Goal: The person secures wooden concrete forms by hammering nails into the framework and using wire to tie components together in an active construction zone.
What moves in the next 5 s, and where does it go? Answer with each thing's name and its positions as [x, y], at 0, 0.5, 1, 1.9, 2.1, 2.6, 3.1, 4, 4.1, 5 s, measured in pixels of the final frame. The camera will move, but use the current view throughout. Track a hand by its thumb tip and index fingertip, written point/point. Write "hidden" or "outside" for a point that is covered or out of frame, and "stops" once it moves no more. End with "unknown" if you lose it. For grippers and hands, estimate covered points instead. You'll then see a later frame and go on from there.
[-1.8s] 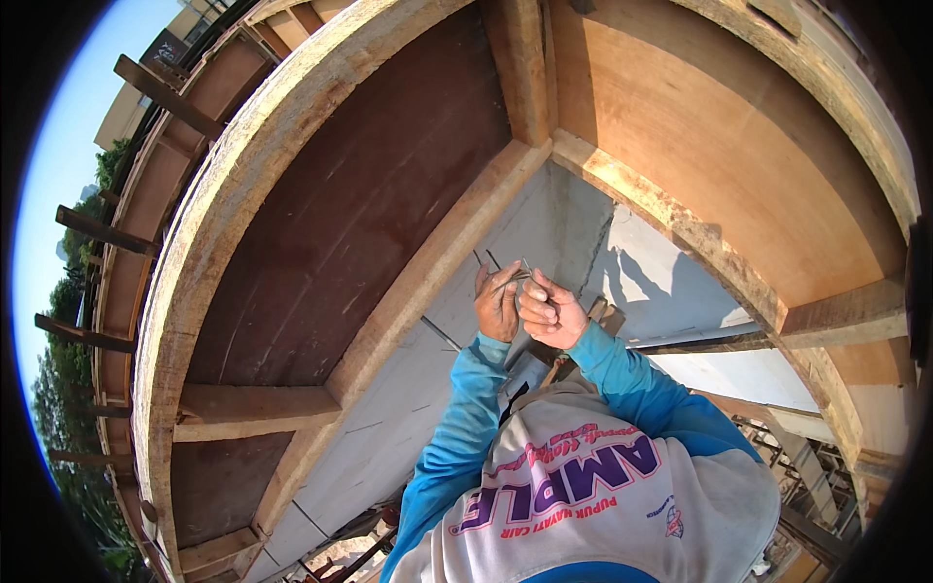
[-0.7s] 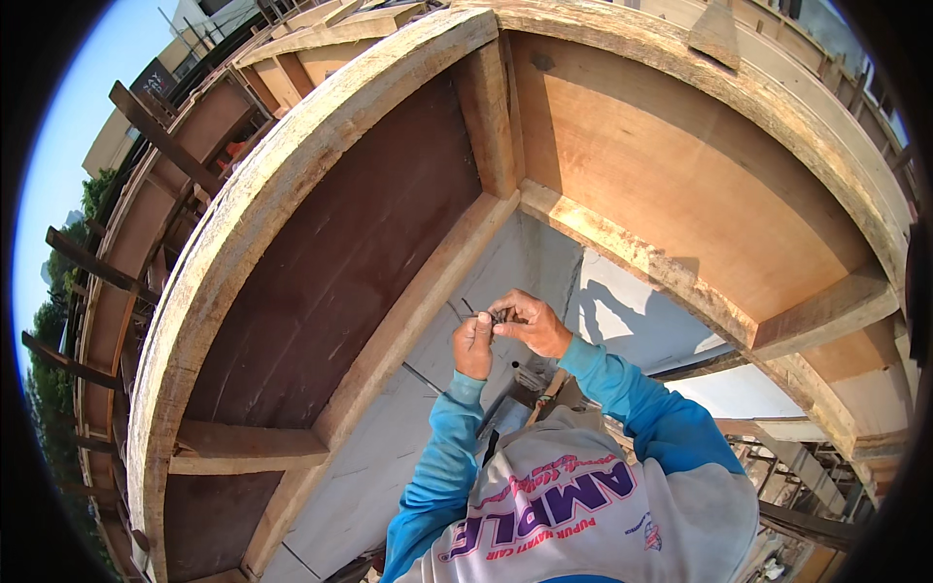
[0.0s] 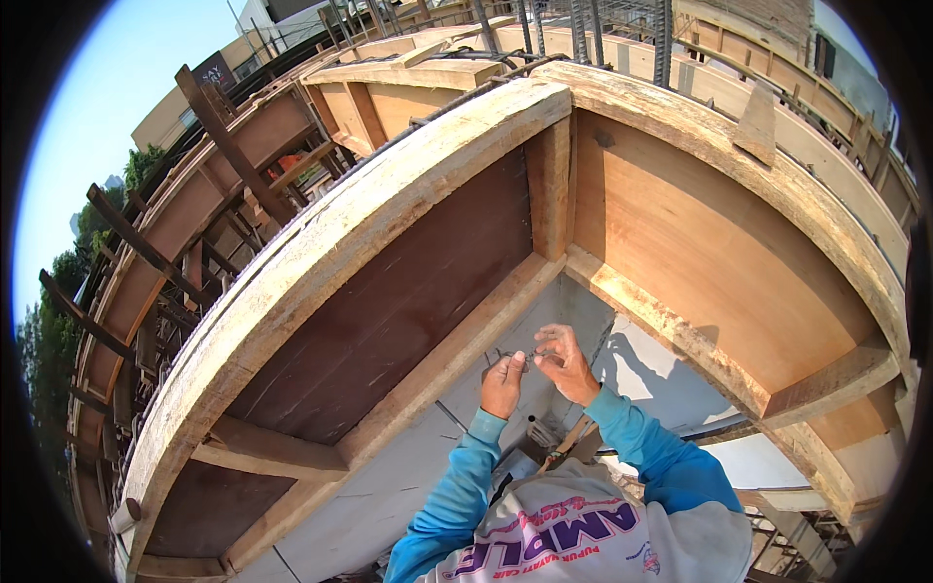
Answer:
nail with twisted tie wire: [525, 357] [532, 366] [538, 362] [521, 358] [521, 355] [517, 344] [524, 358] [492, 327] [492, 328] [481, 320]
left hand: [521, 353]/[524, 371] [529, 357]/[531, 375] [530, 355]/[529, 363] [516, 350]/[529, 358] [512, 353]/[522, 353] [516, 356]/[497, 340] [529, 375]/[520, 362] [515, 362]/[498, 342] [509, 358]/[493, 342] [494, 328]/[482, 321]
right hand: [535, 356]/[544, 334] [540, 371]/[540, 359] [549, 363]/[544, 361] [545, 348]/[540, 344] [532, 353]/[532, 345] [525, 344]/[524, 344] [539, 354]/[540, 353] [493, 326]/[505, 325] [489, 322]/[501, 322] [476, 323]/[494, 307]

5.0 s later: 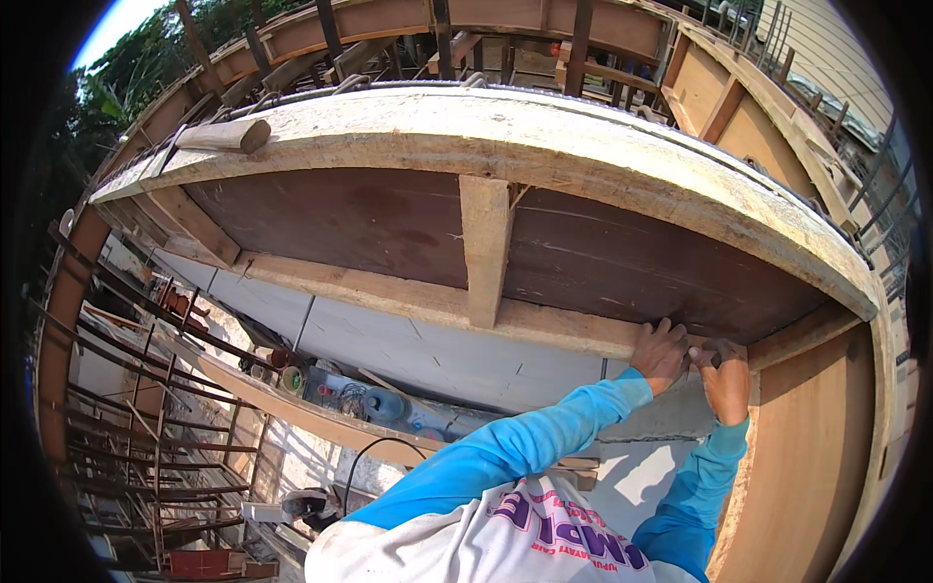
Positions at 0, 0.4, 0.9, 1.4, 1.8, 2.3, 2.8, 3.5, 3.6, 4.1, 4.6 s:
hatchet with wooden handle: [211, 137] [211, 137] [199, 136] [269, 56] [811, 353] [694, 398] [704, 405] [776, 453] [693, 401] [675, 405] [688, 412]
left hand: [684, 360]/[682, 346] [696, 355]/[691, 342] [679, 364]/[675, 351] [675, 360]/[670, 349] [684, 351]/[677, 341] [686, 348]/[677, 343] [681, 348]/[678, 338] [635, 338]/[642, 331] stops
right hand: [698, 349]/[712, 352] [526, 297]/[543, 251] [245, 171]/[239, 148] [328, 135]/[383, 87] [770, 375]/[763, 350] [681, 417]/[700, 413] [682, 424]/[691, 421] [747, 444]/[742, 435] [673, 416]/[674, 412] [654, 418]/[655, 420] [672, 416]/[665, 419]

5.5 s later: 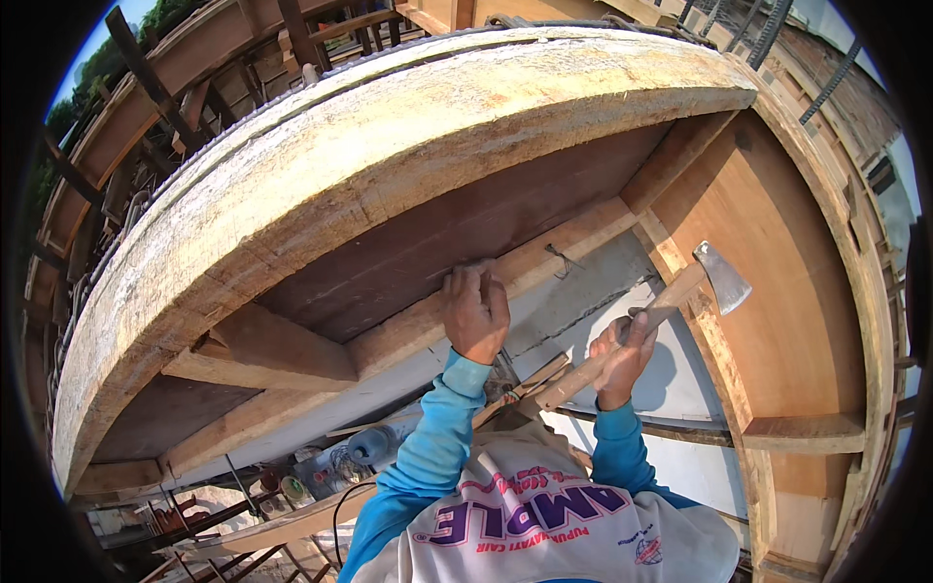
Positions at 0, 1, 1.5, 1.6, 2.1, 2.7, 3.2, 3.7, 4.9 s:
hatchet with wooden handle: [656, 312] [578, 306] [597, 298] [650, 293] [601, 322] [572, 334] [586, 316] [600, 307] [584, 315]
left hand: [493, 279]/[492, 266] [491, 267]/[490, 257] [488, 274]/[488, 263] [489, 277]/[490, 267] [508, 278]/[498, 267] [546, 278]/[530, 254] [542, 276]/[530, 249] [534, 278]/[524, 245] [526, 273]/[522, 248]
right hand: [635, 314]/[620, 315] [566, 328]/[570, 333] [584, 337]/[590, 331] [617, 330]/[613, 322] [585, 339]/[586, 345] [550, 330]/[550, 331] [559, 309]/[560, 306] [580, 316]/[582, 309] [559, 308]/[568, 312]

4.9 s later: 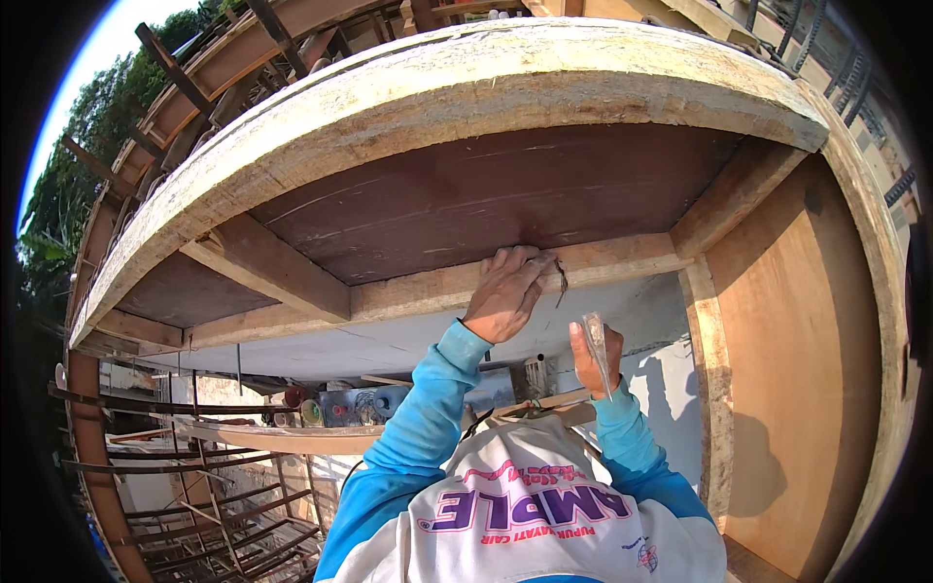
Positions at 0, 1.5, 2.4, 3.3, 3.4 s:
left hand: [543, 280]/[550, 254] [455, 341]/[456, 323] [362, 445]/[357, 437] [408, 479]/[405, 477] [408, 477]/[405, 476]
right hand: [572, 329]/[582, 337] [527, 392]/[540, 385] [467, 402]/[468, 385] [457, 410]/[456, 393] [454, 411]/[452, 394]

